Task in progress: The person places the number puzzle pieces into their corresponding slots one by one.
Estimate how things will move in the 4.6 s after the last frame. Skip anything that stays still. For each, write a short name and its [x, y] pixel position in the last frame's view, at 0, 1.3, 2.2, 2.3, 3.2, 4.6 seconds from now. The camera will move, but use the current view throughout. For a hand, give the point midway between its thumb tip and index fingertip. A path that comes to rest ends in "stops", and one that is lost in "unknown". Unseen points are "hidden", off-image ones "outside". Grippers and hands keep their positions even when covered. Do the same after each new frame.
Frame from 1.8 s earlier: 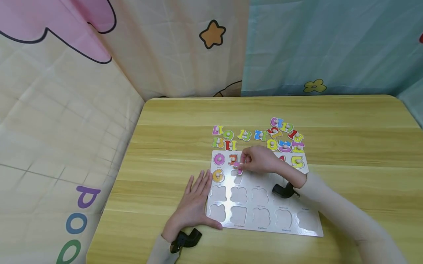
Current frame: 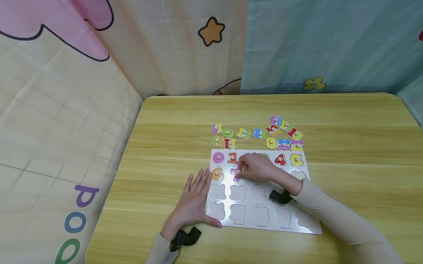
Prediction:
yellow number 8 puzzle piece: [272, 143] [271, 144] [257, 175] stops
right hand: [237, 176] [271, 143] [257, 176] [256, 177] [256, 177] [228, 133]

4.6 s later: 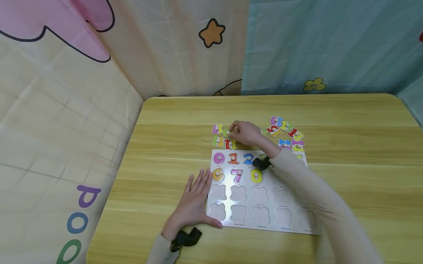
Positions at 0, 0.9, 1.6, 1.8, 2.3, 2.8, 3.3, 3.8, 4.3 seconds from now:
green number 9 puzzle piece: [227, 134] [235, 134] [276, 167] [278, 173] [276, 176] stops
right hand: [229, 134] [236, 133] [277, 168] [279, 176] [277, 179] [276, 180] [275, 179] [278, 126] [275, 115]

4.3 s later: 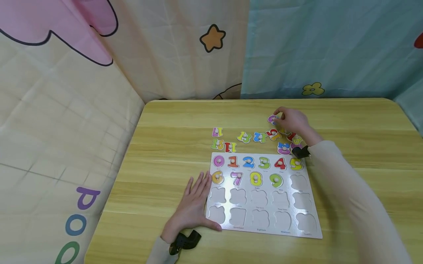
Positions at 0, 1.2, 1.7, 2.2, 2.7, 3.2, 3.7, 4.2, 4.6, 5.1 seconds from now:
blue and pink number 10 puzzle piece: [274, 120] [285, 150] [295, 178] [294, 180] [295, 180] [294, 180] hidden hidden hidden hidden
right hand: [274, 118] [289, 152] [298, 178] [297, 183] [296, 183] [296, 185] [259, 158] [228, 147] stops

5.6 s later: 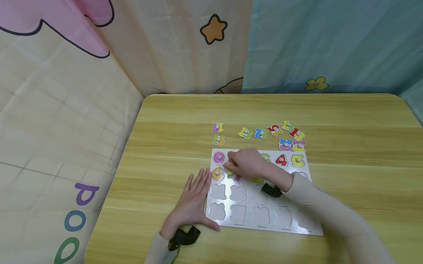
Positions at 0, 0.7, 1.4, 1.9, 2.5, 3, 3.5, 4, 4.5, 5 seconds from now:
red and yellow number 11 puzzle piece: [230, 167] [216, 189] stops
right hand: [228, 167] [215, 190] [214, 194] [214, 194] [226, 181] [250, 143] [260, 134] [262, 141] [262, 143] [259, 141]

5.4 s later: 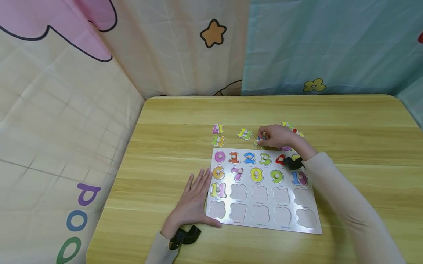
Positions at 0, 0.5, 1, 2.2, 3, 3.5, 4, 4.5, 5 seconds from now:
green and blue number 12 puzzle piece: [260, 141] [253, 159] [237, 189] stops
yellow and green number 13 puzzle piece: [245, 134] [245, 134] [245, 134] [245, 134] [244, 134] [243, 134] [247, 134] [267, 171] [261, 193]
right hand: [259, 142] [254, 160] [240, 190] [236, 194] [245, 132] [245, 133] [248, 134] [267, 172] [261, 196]

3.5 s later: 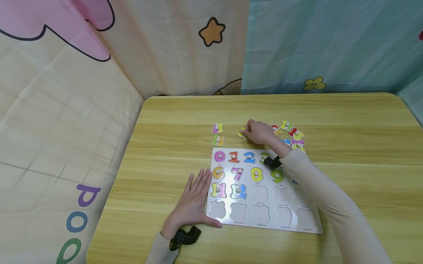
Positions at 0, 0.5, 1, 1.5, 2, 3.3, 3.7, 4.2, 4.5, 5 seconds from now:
yellow and green number 13 puzzle piece: [243, 133] [247, 134] [267, 171] [261, 193] stops
right hand: [245, 133] [248, 133] [267, 171] [261, 196] [258, 194] [261, 190] [294, 144] stops

